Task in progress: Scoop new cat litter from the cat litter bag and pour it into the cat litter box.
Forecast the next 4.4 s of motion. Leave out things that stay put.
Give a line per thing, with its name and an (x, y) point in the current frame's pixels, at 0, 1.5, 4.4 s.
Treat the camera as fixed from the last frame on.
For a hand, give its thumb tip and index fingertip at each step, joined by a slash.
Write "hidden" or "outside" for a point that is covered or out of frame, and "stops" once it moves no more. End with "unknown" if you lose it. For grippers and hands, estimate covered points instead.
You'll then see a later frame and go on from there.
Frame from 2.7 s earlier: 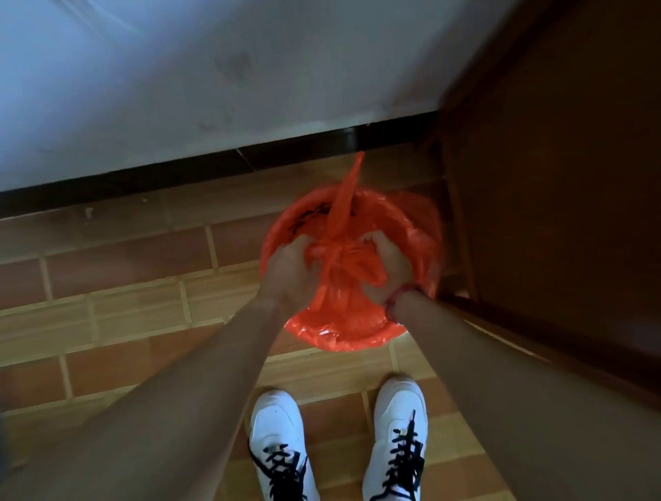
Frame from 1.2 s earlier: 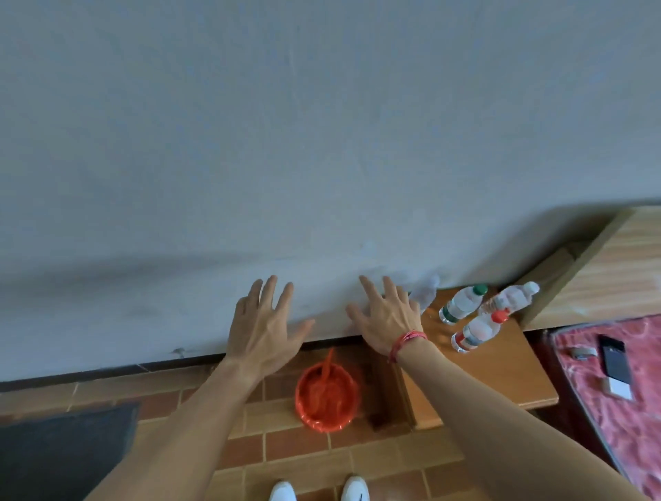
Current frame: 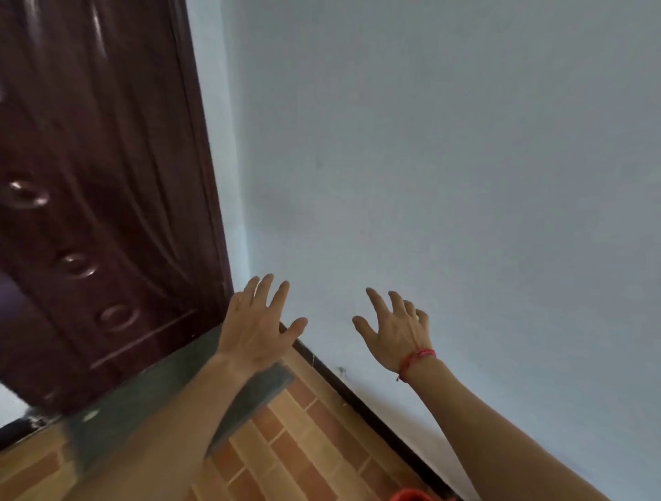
right hand: (357, 314)/(370, 287) outside unknown

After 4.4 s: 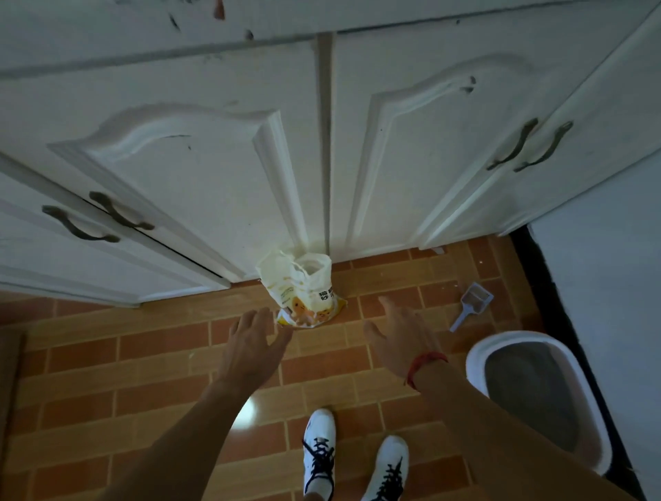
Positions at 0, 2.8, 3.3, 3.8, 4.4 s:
cream and yellow cat litter bag: (302, 289) (431, 352) (437, 355) stops
right hand: (366, 312)/(380, 293) (490, 365)/(490, 372) (495, 361)/(497, 369) (491, 362)/(486, 359) (448, 366)/(445, 364)

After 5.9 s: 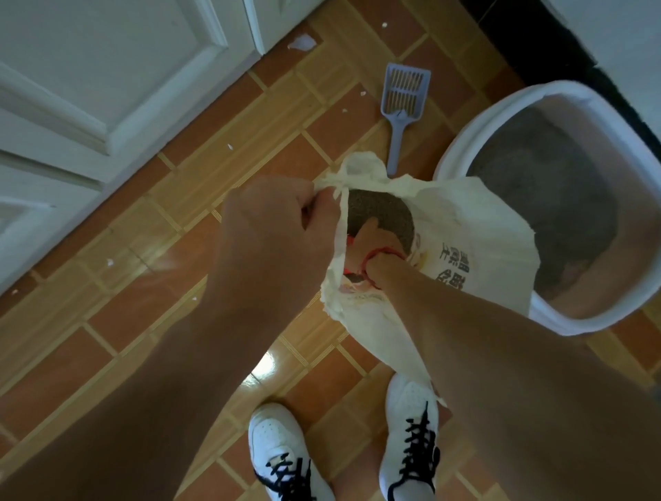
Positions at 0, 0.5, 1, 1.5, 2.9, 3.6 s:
cream and yellow cat litter bag: (423, 253) (411, 237) (395, 260) (416, 232) (462, 208) (426, 220)
red paper cup: (353, 253) (358, 240) (436, 189) outside outside outside
left hand: (330, 183)/(318, 231) (324, 195)/(319, 211) (303, 199)/(311, 241) (333, 213)/(342, 259) (419, 205)/(442, 252) (378, 220)/(372, 261)
right hand: (338, 248)/(376, 219) (373, 243)/(375, 218) (452, 211)/(433, 157) outside outside outside

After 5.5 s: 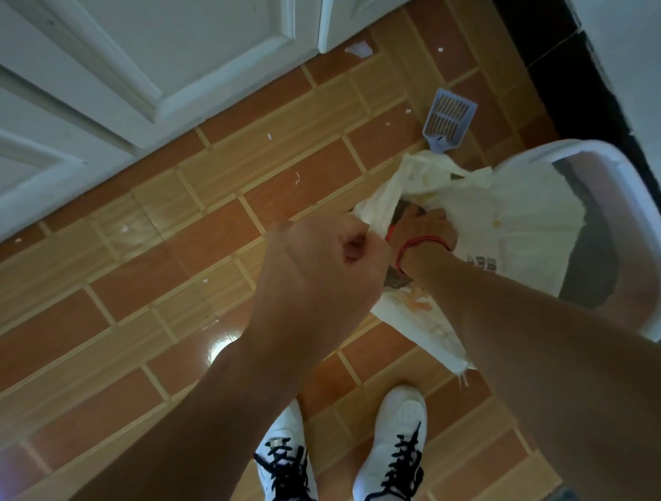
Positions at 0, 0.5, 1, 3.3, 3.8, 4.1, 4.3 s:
cream and yellow cat litter bag: (470, 238) (472, 241) (468, 221) (525, 253) (516, 255) (503, 246) (490, 240)
red paper cup: (391, 233) (397, 235) (405, 237) hidden hidden outside outside
left hand: (370, 228)/(371, 255) (378, 225)/(383, 245) (393, 224)/(400, 232) (487, 259)/(499, 320) (473, 263)/(479, 319) (454, 257)/(448, 313) (433, 255)/(430, 302)

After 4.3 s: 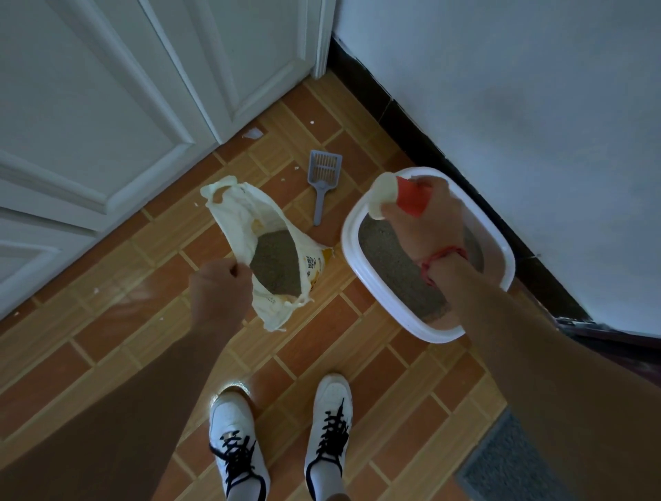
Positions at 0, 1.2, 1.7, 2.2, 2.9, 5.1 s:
cream and yellow cat litter bag: (268, 253) (252, 240) (244, 249) (260, 251) (255, 271) (294, 259)
red paper cup: (400, 196) hidden hidden (280, 267) (248, 229) (549, 258)
left hand: (236, 266)/(237, 291) (208, 273)/(216, 285) (214, 281)/(217, 301) (216, 278)/(220, 294) (221, 273)/(225, 299) (270, 271)/(275, 293)

